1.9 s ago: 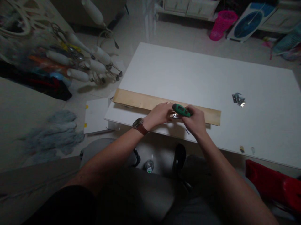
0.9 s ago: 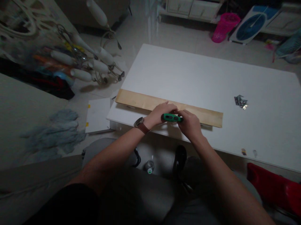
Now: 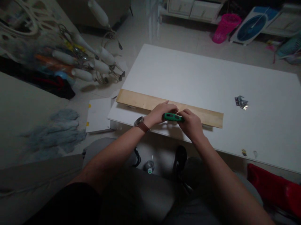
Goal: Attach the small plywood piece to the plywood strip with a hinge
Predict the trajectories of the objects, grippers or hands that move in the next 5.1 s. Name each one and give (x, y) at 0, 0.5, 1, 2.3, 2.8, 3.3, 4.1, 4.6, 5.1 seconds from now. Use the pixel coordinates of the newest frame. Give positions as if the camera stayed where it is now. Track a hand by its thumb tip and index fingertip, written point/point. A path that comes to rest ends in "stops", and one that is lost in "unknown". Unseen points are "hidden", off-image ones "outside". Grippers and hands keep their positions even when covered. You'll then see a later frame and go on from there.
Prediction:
green-handled screwdriver: (176, 117) (173, 119) (177, 119) (198, 129) (194, 121) (203, 119) (233, 120) (238, 120) (238, 117)
small plywood piece: hidden hidden hidden (174, 96) (148, 102) (141, 97) stops
small dark screw: hidden hidden hidden (189, 133) (189, 133) (189, 133) (192, 132) (194, 131) (192, 142)
left hand: (174, 115)/(176, 114) (174, 115)/(176, 114) (174, 117)/(178, 114) (168, 95)/(170, 92) (146, 95)/(142, 93) (137, 94)/(138, 89) (189, 137)/(192, 137) (192, 133)/(195, 132) (191, 147)/(190, 147)
right hand: (178, 118)/(176, 116) (179, 119)/(174, 114) (183, 118)/(177, 114) (199, 130)/(196, 127) (194, 125)/(190, 122) (200, 121)/(199, 121) (224, 117)/(229, 114) (229, 115)/(233, 117) (228, 112)/(233, 112)

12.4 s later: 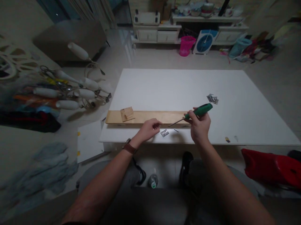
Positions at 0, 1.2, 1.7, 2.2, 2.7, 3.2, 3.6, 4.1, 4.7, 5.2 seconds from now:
green-handled screwdriver: (194, 114) (190, 109) (190, 109) (195, 107) (204, 105) (199, 106) (189, 106) (180, 103) (165, 108) (158, 110)
small metal hinge: (165, 133) (165, 133) (165, 133) (165, 133) (165, 138) (153, 122) (149, 118) (150, 122) stops
left hand: (158, 129)/(163, 126) (161, 122)/(161, 115) (162, 121)/(163, 115) (162, 126)/(161, 122) (163, 143)/(166, 142) (152, 122)/(153, 121) (149, 118)/(150, 116) (149, 127)/(152, 126) stops
right hand: (189, 110)/(194, 109) (184, 106)/(190, 106) (185, 105)/(191, 106) (193, 101)/(198, 105) (201, 99)/(206, 103) (196, 99)/(202, 103) (186, 99)/(193, 102) (174, 100)/(182, 95) (157, 110)/(164, 99) (150, 113)/(156, 108)

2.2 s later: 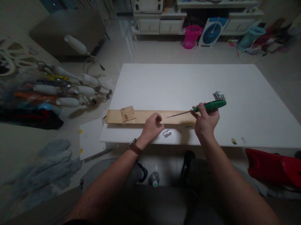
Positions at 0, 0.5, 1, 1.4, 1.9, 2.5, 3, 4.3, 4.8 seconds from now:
green-handled screwdriver: (201, 108) (212, 106) (206, 107) (195, 106) (185, 104) (169, 109) (161, 111) (156, 108) (159, 107)
small metal hinge: (167, 134) (167, 138) (155, 122) (150, 117) (152, 122) stops
left hand: (164, 126)/(163, 123) (165, 144)/(169, 143) (154, 122)/(155, 122) (151, 118)/(152, 116) (150, 127)/(154, 126) stops
right hand: (199, 102)/(205, 105) (209, 99)/(215, 103) (204, 100)/(210, 103) (193, 100)/(199, 103) (178, 100)/(187, 95) (160, 111)/(167, 100) (152, 114)/(158, 110) (151, 116)/(153, 111) (152, 117)/(152, 110)

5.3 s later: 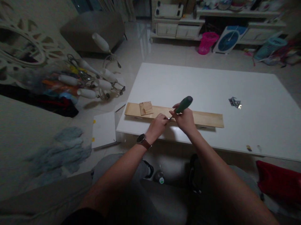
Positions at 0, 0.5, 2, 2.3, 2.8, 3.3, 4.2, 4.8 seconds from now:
right hand: (170, 110)/(172, 108) (171, 112)/(172, 106) (172, 112)/(171, 106) (169, 111)/(172, 107) (171, 112)/(171, 107) (172, 113)/(172, 102) (171, 114)/(170, 109) (171, 113)/(171, 107)

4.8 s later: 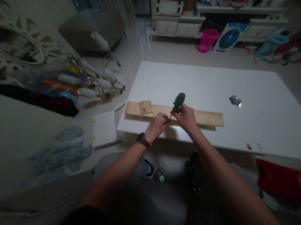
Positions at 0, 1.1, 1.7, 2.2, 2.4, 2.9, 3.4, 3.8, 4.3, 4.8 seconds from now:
green-handled screwdriver: (177, 104) (176, 104) (177, 106) (185, 104) (209, 100) (210, 116) (209, 115) (213, 113) (214, 109) (214, 108)
small dark screw: hidden hidden hidden hidden (194, 129) (194, 129) (194, 129) (194, 129) (189, 128) (187, 127)
left hand: (166, 122)/(169, 122) (180, 106)/(178, 96) (180, 109)/(178, 102) (177, 106)/(174, 100) (172, 105)/(172, 101) (170, 108)/(174, 103) (171, 109)/(176, 106) (183, 125)/(187, 123) (190, 131)/(192, 131) (189, 129)/(189, 132)
right hand: (171, 112)/(171, 106) (171, 114)/(169, 109) (173, 114)/(169, 106) (177, 106)/(179, 98) (196, 98)/(201, 91) (206, 118)/(208, 117) (203, 117)/(206, 116) (206, 113)/(212, 114) (204, 109)/(211, 110) (204, 108)/(212, 109)

